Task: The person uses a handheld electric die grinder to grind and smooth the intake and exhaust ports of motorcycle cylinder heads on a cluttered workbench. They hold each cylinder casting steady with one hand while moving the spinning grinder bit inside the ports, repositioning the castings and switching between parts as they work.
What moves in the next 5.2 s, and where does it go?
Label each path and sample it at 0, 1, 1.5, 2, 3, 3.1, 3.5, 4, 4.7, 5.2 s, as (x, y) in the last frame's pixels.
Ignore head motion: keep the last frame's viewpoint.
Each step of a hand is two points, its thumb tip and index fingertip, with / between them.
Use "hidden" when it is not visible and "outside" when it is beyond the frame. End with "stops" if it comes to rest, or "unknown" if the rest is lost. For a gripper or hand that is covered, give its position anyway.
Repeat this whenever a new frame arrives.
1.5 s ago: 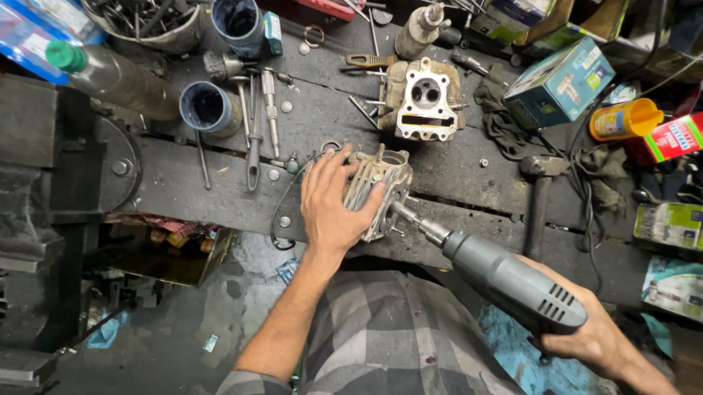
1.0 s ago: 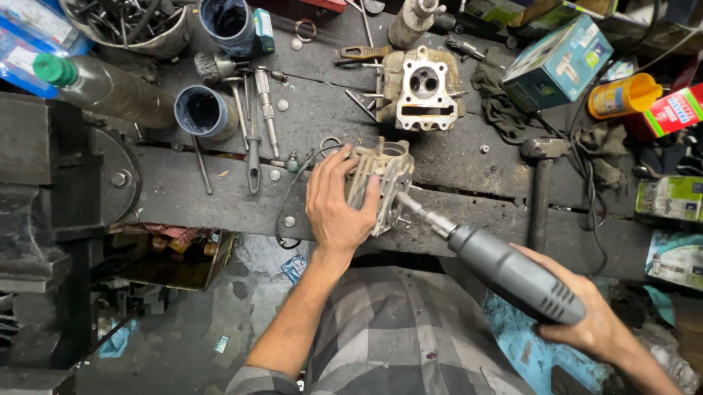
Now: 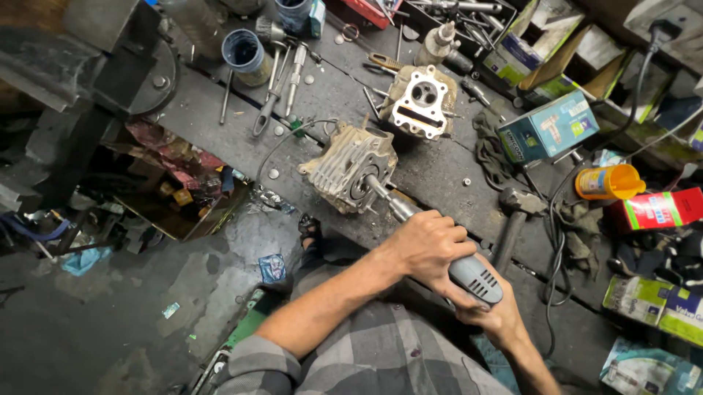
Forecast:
grey electric die grinder: (445, 250) (455, 243) (453, 240) (453, 271) (429, 269) (423, 275) (413, 274) (400, 261) (436, 208) (430, 276)
left hand: (474, 305)/(456, 255) (495, 294)/(466, 243) (493, 288)/(469, 233) (474, 323)/(475, 271) (452, 320)/(448, 264) (439, 327)/(443, 269) (419, 321)/(435, 264) (340, 128)/(353, 114) (332, 140)/(351, 128) (349, 156)/(358, 133)
right hand: (462, 309)/(459, 261) (490, 296)/(472, 257) (492, 295)/(474, 242) (464, 322)/(472, 262) (441, 324)/(455, 264) (431, 326)/(452, 266) (408, 318)/(435, 268) (402, 317)/(425, 243) (468, 272)/(451, 194) (446, 341)/(448, 278)

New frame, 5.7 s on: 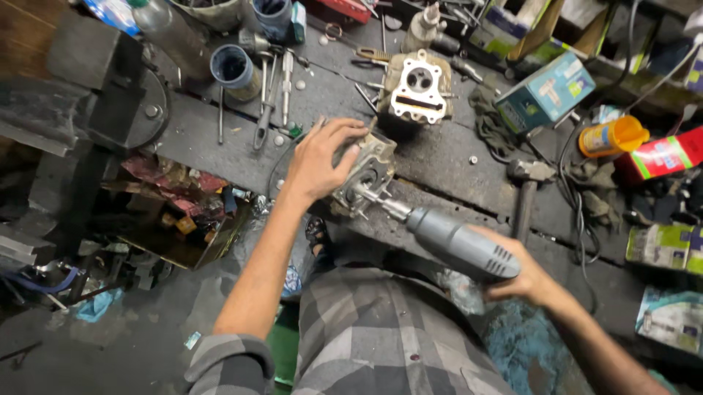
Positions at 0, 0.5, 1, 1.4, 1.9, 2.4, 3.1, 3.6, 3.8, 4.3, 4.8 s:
grey electric die grinder: (453, 240) (448, 271) (425, 276) (491, 237) (466, 291) (451, 322) (386, 274) (404, 273) (430, 252) (404, 276) (397, 274)
dirty finned cylinder head: (360, 173) (360, 172) (363, 169) (365, 169) (359, 171) (367, 155) (353, 134) (366, 151) (367, 154) (363, 148) (359, 141)
left hand: (351, 147)/(362, 132) (347, 140)/(358, 128) (339, 135)/(355, 119) (340, 143)/(356, 124) (363, 158)/(355, 133) (366, 140)/(346, 117) (346, 88)/(342, 83) (362, 103)/(356, 97) (364, 102)/(360, 97) (362, 97)/(359, 89) (357, 93)/(353, 86)
right hand: (484, 295)/(460, 225) (465, 333)/(466, 266) (436, 337)/(446, 282) (542, 289)/(507, 247) (479, 358)/(475, 308) (440, 379)/(449, 347) (376, 322)/(412, 277) (400, 323)/(430, 268) (442, 297)/(453, 240) (425, 314)/(428, 270) (393, 324)/(423, 280)

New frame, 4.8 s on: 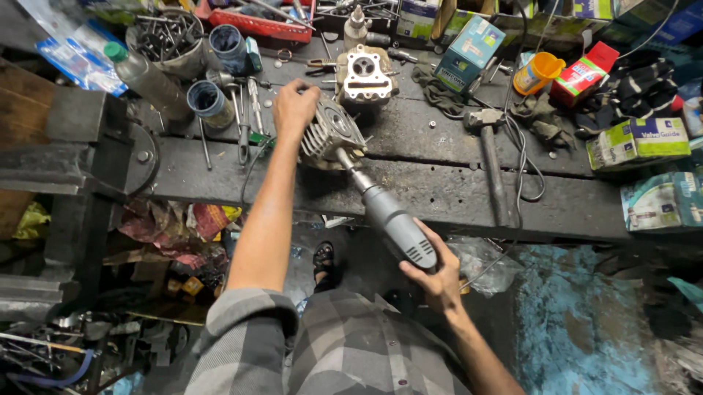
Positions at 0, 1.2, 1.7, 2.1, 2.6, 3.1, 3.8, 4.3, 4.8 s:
grey electric die grinder: (393, 223) (352, 222) (356, 222) (366, 210) (415, 156) (382, 158) (359, 215) (403, 243) (359, 201)
dirty finned cylinder head: (331, 136) (335, 131) (337, 130) (319, 124) (318, 127) (319, 127) (315, 125) (303, 126) (308, 124)
left hand: (315, 88)/(311, 85) (307, 89)/(299, 89) (306, 90)/(297, 90) (288, 87)/(284, 87) (295, 87)/(293, 88) (295, 87)/(294, 88) (292, 86)/(293, 86) (286, 81)/(282, 76) (281, 91)/(294, 71)
right hand: (402, 267)/(417, 222) (356, 272)/(364, 216) (360, 274)/(366, 215) (372, 249)/(385, 200) (455, 175)/(437, 150) (409, 199)/(384, 134) (363, 255)/(378, 203) (414, 288)/(427, 236) (366, 248)/(383, 195)

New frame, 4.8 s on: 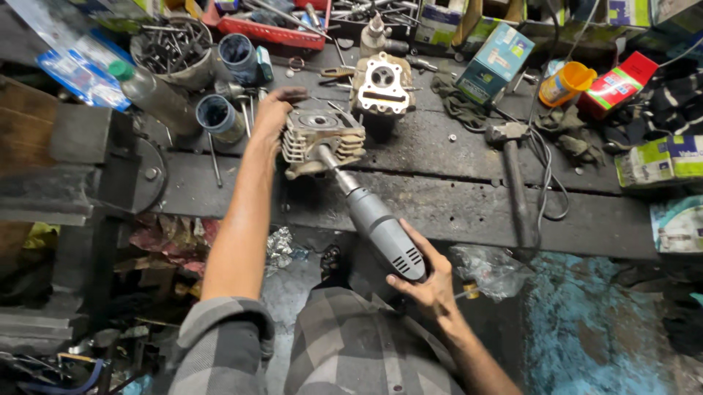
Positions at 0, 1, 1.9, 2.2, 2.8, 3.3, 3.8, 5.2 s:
grey electric die grinder: (380, 228) (441, 259) (540, 326) (544, 321) (527, 301) (514, 321) (518, 312) (513, 247)
dirty finned cylinder head: (323, 140) (338, 141) (378, 166) (366, 196) (364, 196) (385, 187) (381, 183) (398, 183)
left hand: (295, 106)/(309, 85) (302, 102)/(305, 91) (389, 173)/(332, 138) (356, 214)/(343, 147) (370, 145)/(367, 142) (418, 148)/(400, 132) (351, 180)/(350, 174) (381, 151)/(383, 147)
right hand: (387, 279)/(405, 222) (451, 312)/(468, 253) (547, 386)/(554, 331) (545, 378)/(541, 336) (542, 354)/(523, 317) (532, 376)/(534, 327) (537, 368)/(531, 321) (539, 289)/(538, 237)

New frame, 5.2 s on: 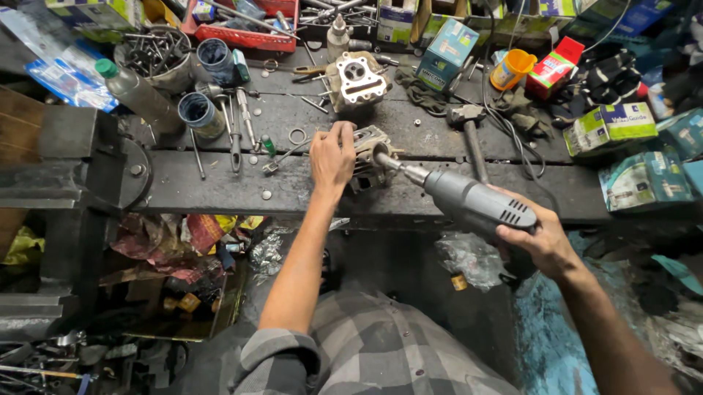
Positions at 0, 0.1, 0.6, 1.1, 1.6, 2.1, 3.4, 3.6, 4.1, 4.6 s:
grey electric die grinder: (470, 202) (470, 198) (473, 186) (473, 182) (467, 172) (449, 182) (499, 249) (495, 266) (472, 258) (465, 218)
dirty finned cylinder head: (367, 157) (366, 157) (363, 155) (364, 157) (364, 156) (364, 154) (359, 142) (362, 141) (361, 141) (365, 147)
left hand: (348, 128)/(351, 127) (349, 128)/(351, 127) (344, 125)/(347, 123) (347, 127)/(344, 118) (346, 127)/(348, 123) (344, 124)/(344, 122) (337, 134)/(335, 117) (336, 138)/(339, 122) (338, 141)/(336, 123) (337, 142)/(332, 125)
right hand: (494, 234)/(491, 191) (493, 230)/(489, 187) (494, 214)/(487, 175) (499, 202)/(486, 168) (488, 192)/(483, 155) (463, 219)/(469, 164) (520, 283)/(526, 241) (511, 307)/(519, 268) (494, 291)/(494, 258) (491, 249)/(488, 209)

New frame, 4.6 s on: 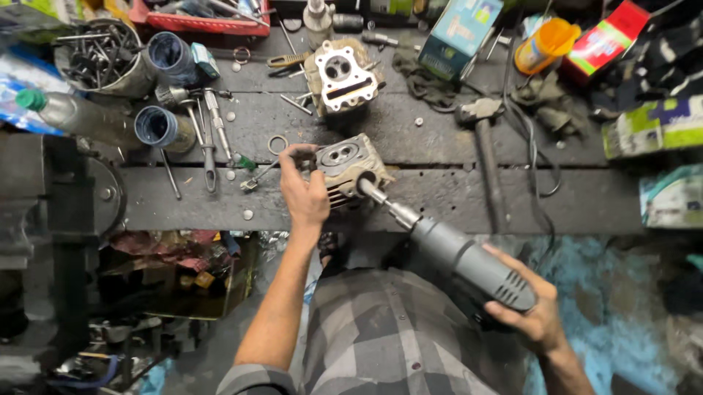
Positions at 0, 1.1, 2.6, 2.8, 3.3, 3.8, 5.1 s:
grey electric die grinder: (464, 261) (457, 218) (464, 227) (469, 219) (482, 233) (457, 232) (567, 285)
dirty finned cylinder head: (349, 171) (345, 176) (345, 175) (345, 177) (335, 177) (335, 177) (373, 193)
left hand: (314, 170)/(308, 149) (289, 163)/(293, 136) (300, 165)/(296, 137) (300, 163)/(296, 138) (508, 287)/(497, 208) (486, 282)/(465, 209) (383, 179)/(385, 173)
right hand: (490, 305)/(492, 251) (492, 253)/(489, 205) (497, 273)/(491, 210) (503, 260)/(511, 194) (508, 273)/(516, 218) (486, 277)/(491, 216) (576, 337)/(582, 294)

